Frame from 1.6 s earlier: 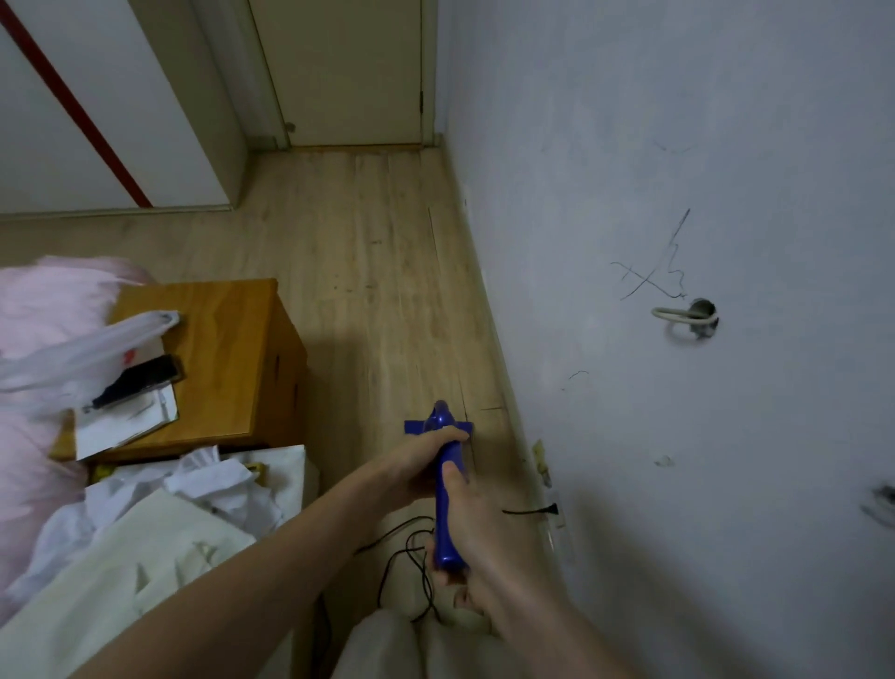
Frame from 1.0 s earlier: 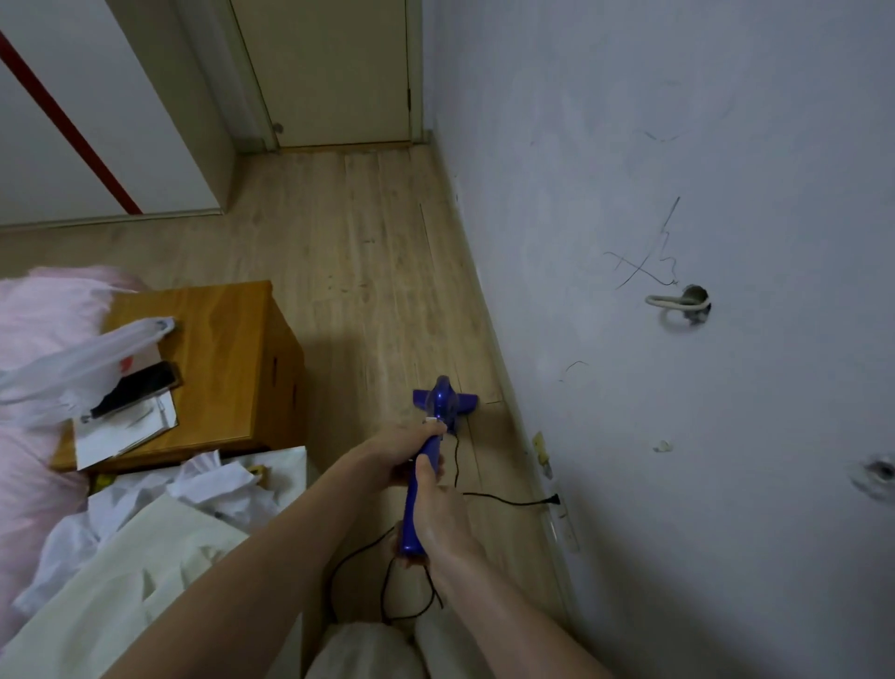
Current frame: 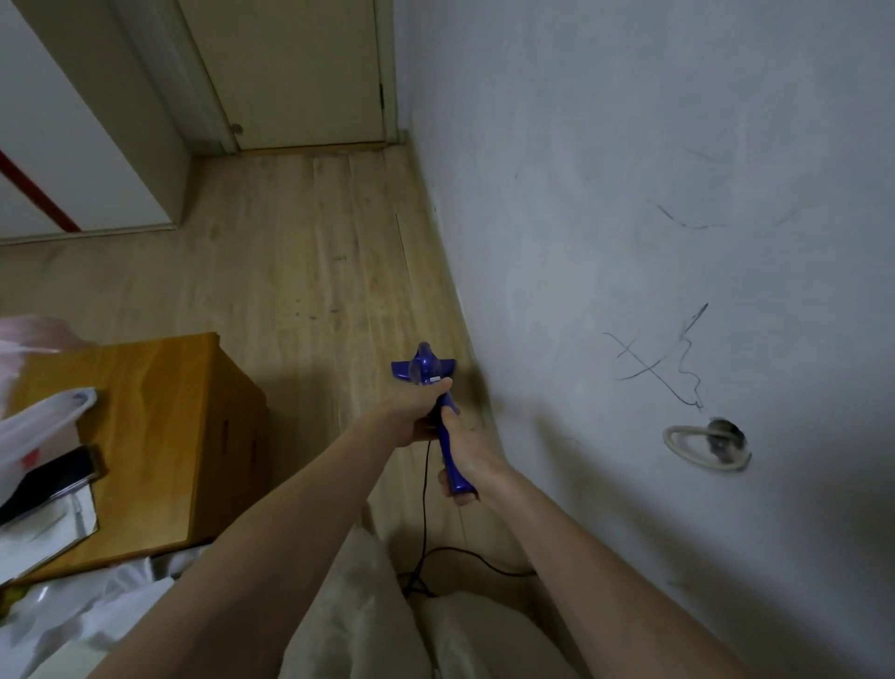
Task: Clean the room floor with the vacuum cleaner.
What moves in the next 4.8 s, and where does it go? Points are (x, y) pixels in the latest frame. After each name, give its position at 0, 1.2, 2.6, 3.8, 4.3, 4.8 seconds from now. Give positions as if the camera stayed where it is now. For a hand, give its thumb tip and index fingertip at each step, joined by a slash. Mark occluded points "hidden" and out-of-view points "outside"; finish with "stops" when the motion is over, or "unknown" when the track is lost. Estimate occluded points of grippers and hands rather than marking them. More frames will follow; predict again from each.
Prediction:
blue corded stick vacuum cleaner: (442, 405) (393, 240) (410, 237) (406, 225) (389, 210) (345, 238)
left hand: (452, 384)/(454, 403) (409, 232)/(405, 241) (420, 230)/(418, 238) (415, 219)/(415, 231) (402, 210)/(403, 220) (360, 232)/(363, 248)
right hand: (447, 407)/(441, 447) (392, 224)/(383, 261) (415, 238)/(410, 270) (410, 227)/(404, 260) (394, 194)/(394, 227) (350, 226)/(349, 267)

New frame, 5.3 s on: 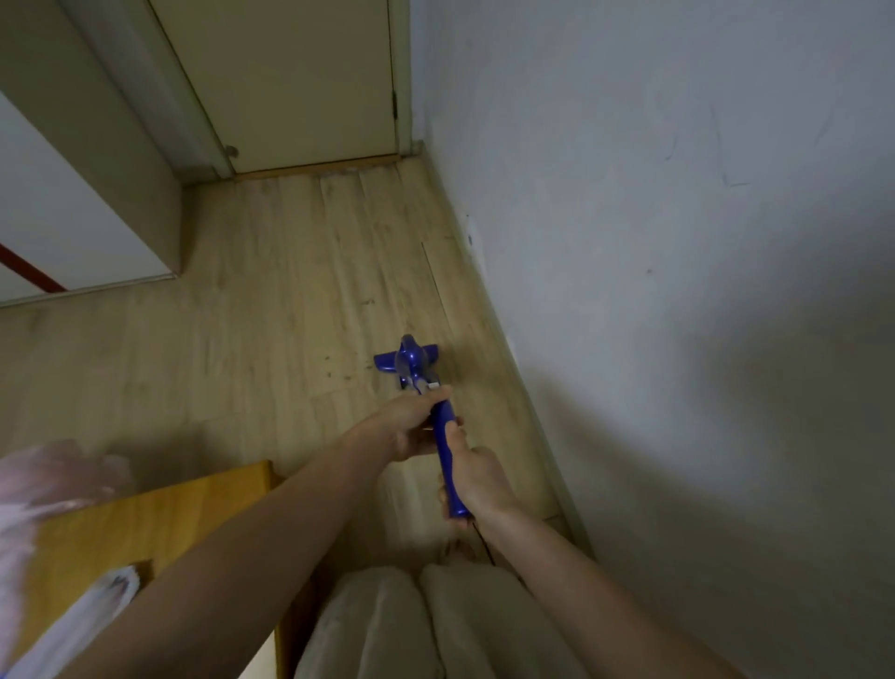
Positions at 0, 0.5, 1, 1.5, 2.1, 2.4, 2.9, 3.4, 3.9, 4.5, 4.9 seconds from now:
blue corded stick vacuum cleaner: (441, 410) (438, 319) (437, 309) (428, 411) (457, 440) (414, 392) (409, 364) (415, 406) (406, 403) (390, 353) (383, 351)
left hand: (455, 393)/(455, 409) (445, 303)/(447, 320) (445, 293)/(446, 313) (439, 389)/(440, 408) (468, 418)/(461, 426) (423, 373)/(425, 389) (415, 346)/(418, 363) (426, 384)/(434, 405) (418, 378)/(426, 400) (396, 334)/(402, 357) (389, 332)/(395, 350)
right hand: (448, 419)/(437, 459) (446, 324)/(438, 365) (444, 312)/(440, 352) (439, 421)/(430, 462) (471, 444)/(472, 495) (425, 399)/(423, 440) (418, 370)/(415, 411) (429, 407)/(428, 454) (418, 405)/(415, 444) (397, 362)/(394, 405) (390, 351)/(393, 392)

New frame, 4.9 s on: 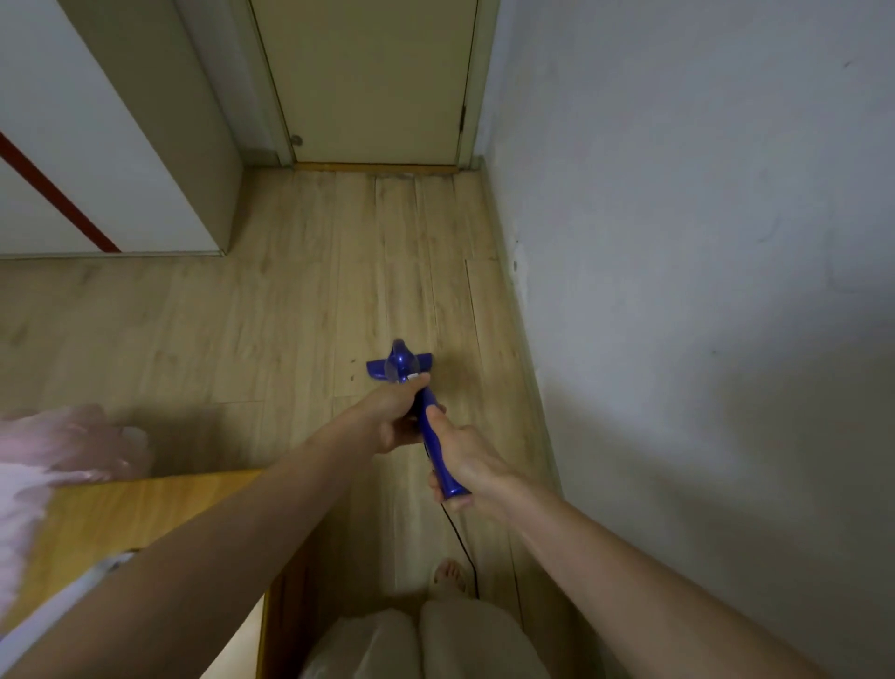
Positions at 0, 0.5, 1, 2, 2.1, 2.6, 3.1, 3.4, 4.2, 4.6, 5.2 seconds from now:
blue corded stick vacuum cleaner: (424, 399) (373, 495) (359, 427) (380, 429) (377, 445) (377, 470) (358, 365) (373, 332) (319, 343) (296, 284) (334, 223)
left hand: (432, 378)/(435, 396) (384, 470)/(386, 488) (368, 405)/(371, 425) (391, 405)/(399, 423) (388, 422)/(396, 442) (393, 443)/(398, 461) (364, 345)/(371, 366) (378, 319)/(383, 334) (340, 330)/(340, 348) (318, 276)/(317, 291) (345, 213)/(346, 231)
right hand: (433, 406)/(428, 448) (383, 512)/(382, 553) (365, 439)/(362, 478) (388, 434)/(390, 479) (383, 450)/(387, 503) (383, 482)/(375, 533) (362, 373)/(360, 416) (381, 338)/(383, 378) (314, 348)/(300, 385) (294, 284)/(284, 321) (332, 223)/(324, 263)

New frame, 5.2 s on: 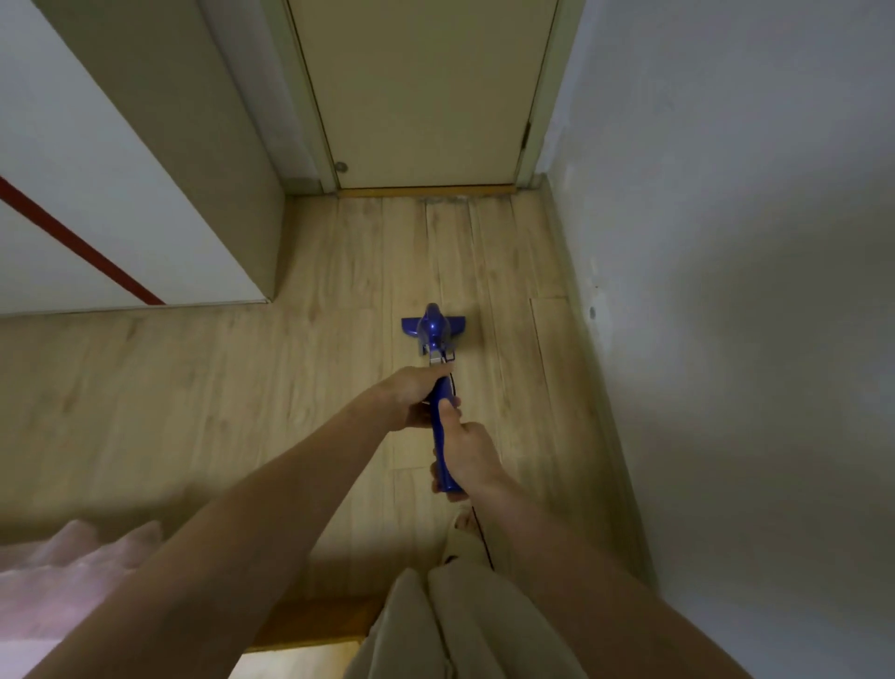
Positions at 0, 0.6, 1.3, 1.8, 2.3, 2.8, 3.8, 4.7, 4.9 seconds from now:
blue corded stick vacuum cleaner: (442, 386) (486, 308) (495, 318) (484, 308) (486, 338) (441, 343) (509, 320) (474, 308) (486, 301)
left hand: (453, 367)/(454, 388) (492, 293)/(494, 307) (503, 299)/(504, 317) (493, 290)/(495, 307) (504, 332)/(499, 349) (463, 319)/(464, 352) (520, 305)/(522, 321) (490, 291)/(486, 313) (501, 285)/(497, 307)
right hand: (445, 399)/(432, 445) (497, 310)/(494, 354) (509, 321)/(503, 363) (493, 313)/(489, 354) (498, 339)/(474, 382) (437, 348)/(409, 385) (518, 329)/(507, 370) (476, 317)/(454, 347) (491, 310)/(472, 344)

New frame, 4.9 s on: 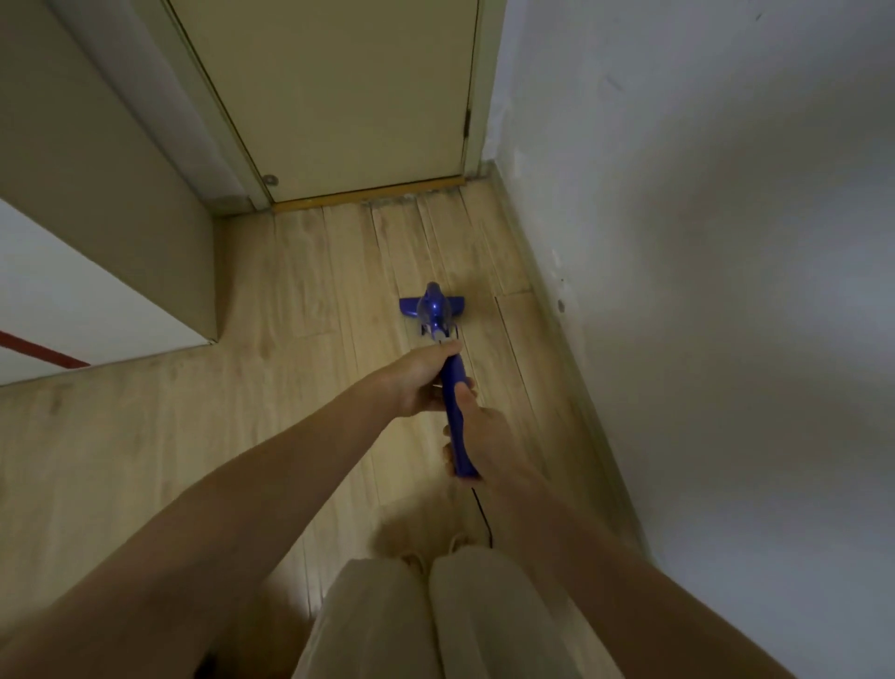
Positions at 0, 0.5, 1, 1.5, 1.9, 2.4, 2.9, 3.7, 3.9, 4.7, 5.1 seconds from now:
blue corded stick vacuum cleaner: (452, 367) (472, 370) (401, 401) (429, 348) (466, 270) (491, 260) (350, 291) (430, 246) (427, 253) (245, 219) (321, 204)
left hand: (466, 343)/(465, 367) (484, 348)/(486, 366) (428, 376)/(433, 408) (451, 329)/(449, 356) (481, 253)/(478, 281) (506, 244)/(500, 269) (382, 290)/(374, 314) (453, 237)/(445, 264) (453, 247)/(446, 271) (284, 232)/(278, 259) (348, 206)/(336, 229)
right hand: (459, 383)/(442, 423) (483, 382)/(467, 426) (385, 416)/(359, 455) (424, 361)/(399, 399) (471, 278)/(455, 307) (499, 265)/(480, 306) (326, 287)/(292, 312) (423, 250)/(396, 278) (419, 257)/(392, 288) (203, 197)/(188, 205) (295, 193)/(286, 209)

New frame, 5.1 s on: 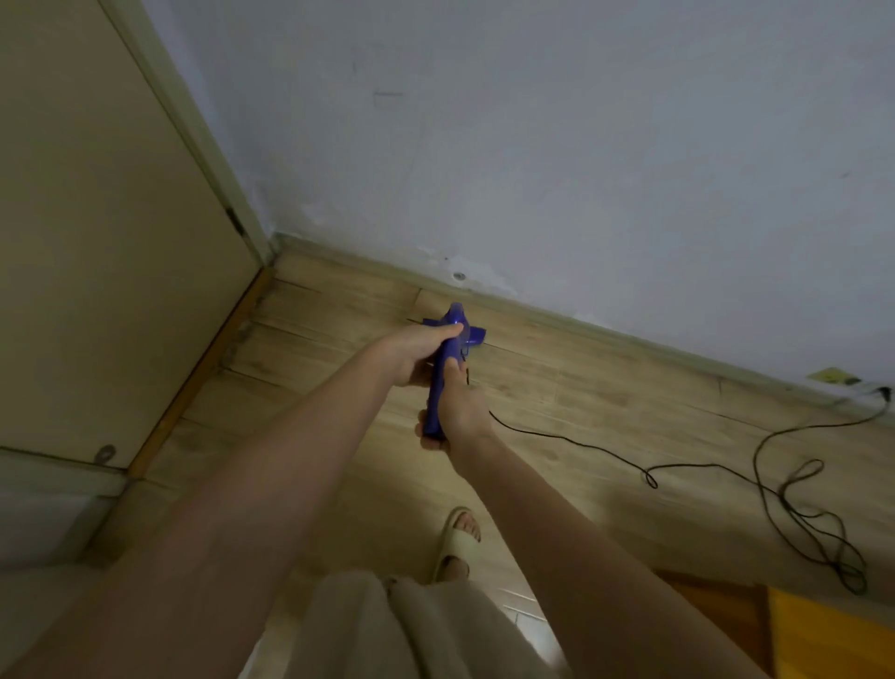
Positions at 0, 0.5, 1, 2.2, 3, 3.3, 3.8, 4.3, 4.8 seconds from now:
blue corded stick vacuum cleaner: (452, 349) (480, 333) (471, 370) (506, 366) (547, 290) (550, 250) (562, 199) (524, 165) (461, 141)
left hand: (468, 328)/(465, 356) (496, 313)/(493, 337) (491, 354)/(485, 374) (509, 340)/(512, 357) (544, 272)/(532, 288) (547, 232)/(533, 247) (555, 191)/(561, 205) (516, 154)/(502, 174) (455, 134)/(456, 142)
right hand: (450, 358)/(427, 385) (490, 337)/(472, 368) (474, 374)/(445, 410) (526, 355)/(508, 394) (567, 286)/(579, 329) (570, 242)/(580, 282) (583, 183)/(601, 219) (541, 149)/(562, 178) (473, 128)/(497, 152)

